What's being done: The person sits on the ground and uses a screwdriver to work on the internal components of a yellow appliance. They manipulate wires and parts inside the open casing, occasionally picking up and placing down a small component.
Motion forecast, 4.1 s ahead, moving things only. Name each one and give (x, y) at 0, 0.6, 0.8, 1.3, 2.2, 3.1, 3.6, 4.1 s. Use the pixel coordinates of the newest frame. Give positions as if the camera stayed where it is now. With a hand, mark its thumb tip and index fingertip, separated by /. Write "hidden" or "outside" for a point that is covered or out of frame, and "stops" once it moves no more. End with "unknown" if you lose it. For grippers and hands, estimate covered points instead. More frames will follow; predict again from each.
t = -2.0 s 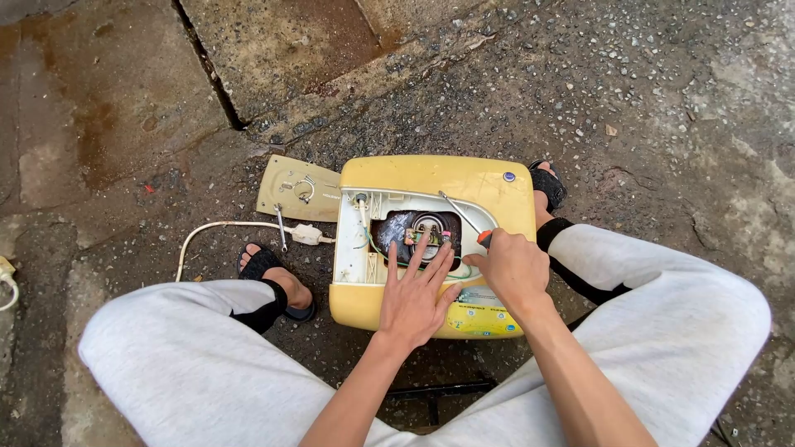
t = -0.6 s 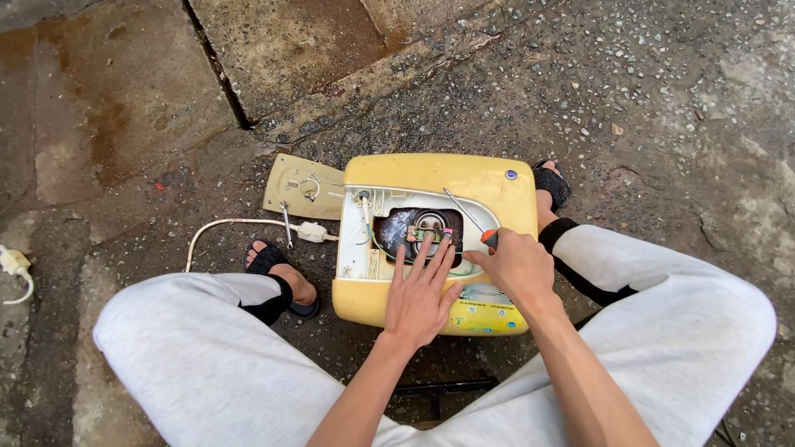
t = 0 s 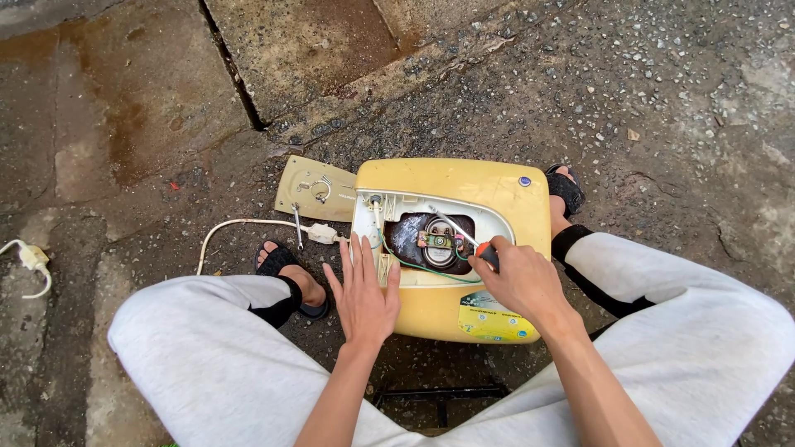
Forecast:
orange and black screwdriver: (479, 248) (516, 223) (534, 226) (498, 248) (457, 254) (510, 198) (419, 206) hidden
left hand: (396, 264)/(365, 239) (459, 305)/(448, 270) (457, 304)/(447, 271) (456, 302)/(447, 272) (418, 273)/(419, 248) (360, 302)/(364, 286) (393, 413)/(393, 414) (209, 350)/(185, 347)
right hand: (478, 262)/(493, 266) (501, 234)/(508, 231) (509, 219)/(513, 233) (480, 256)/(484, 258) (465, 248)/(449, 248) (528, 201)/(516, 190) (437, 206)/(430, 203) (476, 207)/(465, 220)

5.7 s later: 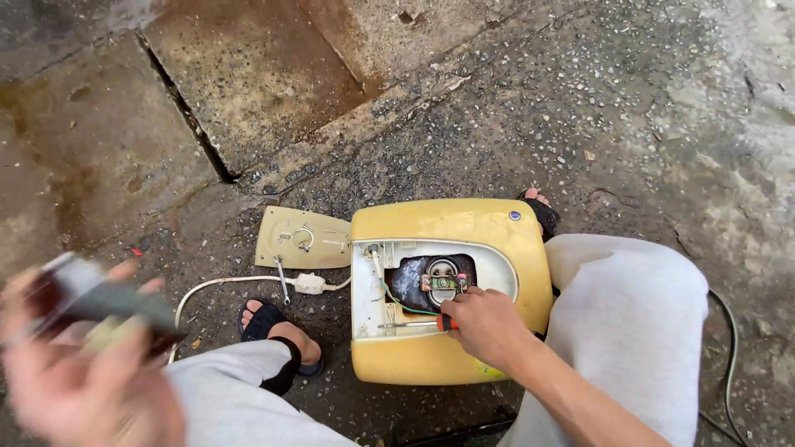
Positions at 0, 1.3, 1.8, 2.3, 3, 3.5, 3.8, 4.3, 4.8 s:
orange and black screwdriver: (442, 323) (453, 314) (450, 303) stops
dark maroon thermostat with wires: (93, 304) (403, 266) (406, 268) (422, 327) (394, 264) (394, 247) (391, 243) (394, 237) (412, 239)
left hand: (119, 351)/(48, 290) (402, 287)/(399, 223) (408, 297)/(399, 216) (411, 329)/(428, 267) (386, 289)/(387, 222) (393, 271)/(382, 205) (393, 269)/(379, 203) (395, 262)/(381, 191) (404, 256)/(397, 171)
right hand: (452, 331)/(451, 316) (464, 326)/(471, 299) (455, 302)/(451, 232) (466, 214)/(501, 243) (468, 274)/(475, 257) (482, 268)/(490, 262) (473, 264)/(493, 264) (460, 274)/(474, 222) (424, 266)/(411, 211)

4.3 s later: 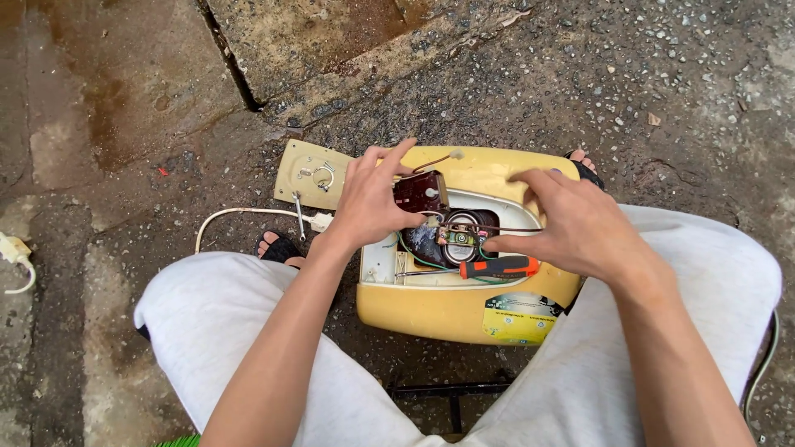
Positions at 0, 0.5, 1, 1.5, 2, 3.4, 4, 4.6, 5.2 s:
dark maroon thermostat with wires: (420, 194) (440, 199) (543, 109) (543, 93) (533, 99) (415, 223) stops
left hand: (417, 220)/(410, 139) (429, 216)/(434, 117) (399, 202)/(373, 217) (389, 226)/(382, 231) (393, 211)/(384, 220) (387, 227)/(380, 223) (387, 224)/(386, 226) (380, 213)/(380, 215) (398, 203)/(383, 207)
right hand: (489, 244)/(514, 187) (449, 231)/(445, 167) (521, 157)/(565, 93) (526, 138)/(566, 86) (517, 145)/(560, 86) (428, 250)/(426, 198) (412, 247)/(423, 202) (417, 242)/(424, 201) (434, 231)/(434, 203)

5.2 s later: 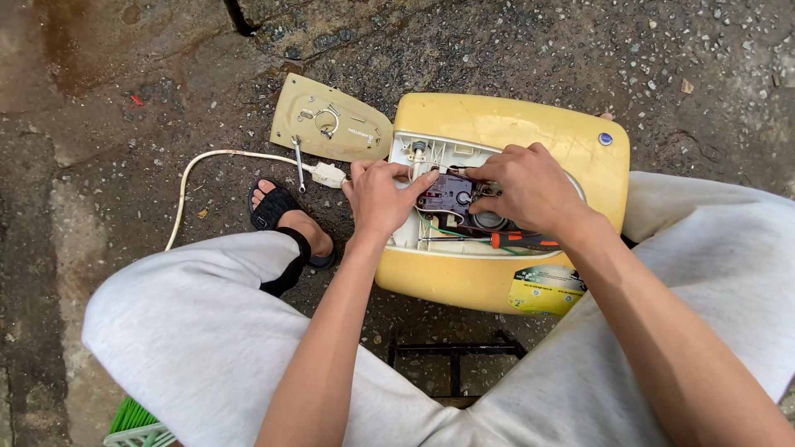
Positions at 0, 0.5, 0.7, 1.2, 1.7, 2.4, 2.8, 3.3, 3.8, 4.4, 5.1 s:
small silver wrench: (299, 163) (299, 163) (299, 163) (299, 163) (299, 163) (299, 163) (292, 168) (165, 120) (259, 331) (174, 302) outside
left hand: (433, 176)/(412, 178) (432, 175)/(414, 177) (433, 175)/(415, 177) (438, 180)/(413, 181) (440, 186)/(414, 185) (300, 195)/(298, 197) (302, 180)/(291, 179) (173, 132)/(180, 137) (251, 320)/(260, 318) outside (237, 313)/(210, 289)
right hand: (472, 210)/(473, 177) (472, 211)/(467, 174) (471, 211)/(466, 174) (469, 208)/(467, 179) (504, 214)/(509, 180) (490, 238)/(492, 214) (502, 244)/(517, 231) (494, 229)/(503, 193) (489, 265)/(493, 237) (481, 274)/(489, 232) (533, 243)/(541, 207)

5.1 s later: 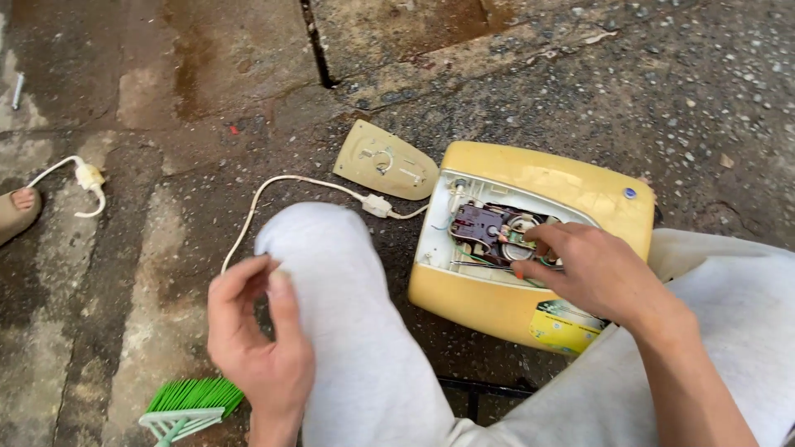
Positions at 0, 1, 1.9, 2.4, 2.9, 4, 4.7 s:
dark maroon thermostat with wires: (478, 225) (472, 226) (465, 222) (465, 222) (463, 221) (469, 216) (461, 219)
left hand: (288, 280)/(273, 258) (472, 234)/(467, 206) (449, 238)/(459, 200) (449, 232)/(455, 203) (451, 230)/(455, 201) (420, 220)/(422, 221) (448, 208)/(428, 212)
right hand: (525, 267)/(535, 240) (515, 256)/(520, 247) (518, 275)/(523, 247) (508, 270)/(516, 247) (520, 273)/(517, 250) (473, 232)/(479, 198) (464, 237)/(471, 200)

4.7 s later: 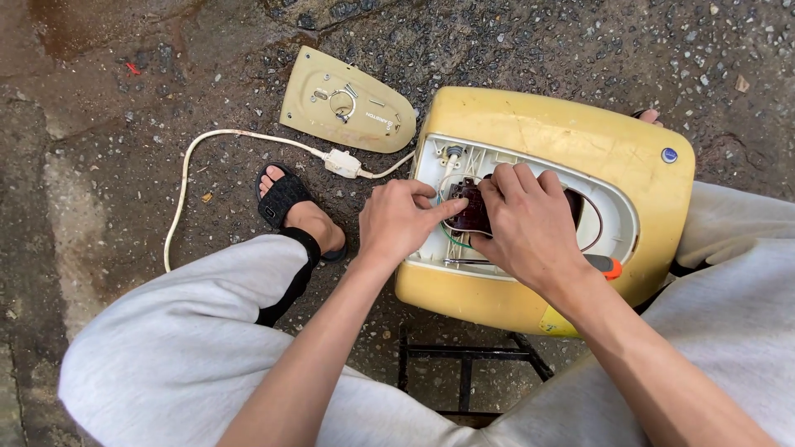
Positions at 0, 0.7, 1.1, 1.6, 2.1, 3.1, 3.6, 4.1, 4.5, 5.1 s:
dark maroon thermostat with wires: (472, 206) (471, 211) (471, 214) (475, 212) (452, 237) (466, 213) (473, 213) (468, 211) stops
left hand: (461, 204)/(429, 200) (465, 207)/(438, 200) (462, 208)/(434, 202) (459, 205)/(432, 210) (393, 138)/(404, 163) (441, 211)/(438, 216) (454, 200)/(443, 216) (448, 206)/(445, 213) (450, 199)/(441, 224) (453, 197)/(449, 211)
right hand: (477, 232)/(488, 185) (481, 231)/(491, 184) (479, 239)/(487, 187) (481, 243)/(484, 189) (467, 181)/(503, 219) (473, 236)/(486, 189) (475, 232)/(488, 189) (474, 236)/(495, 191) (468, 232)/(487, 185) (473, 230)/(488, 184)

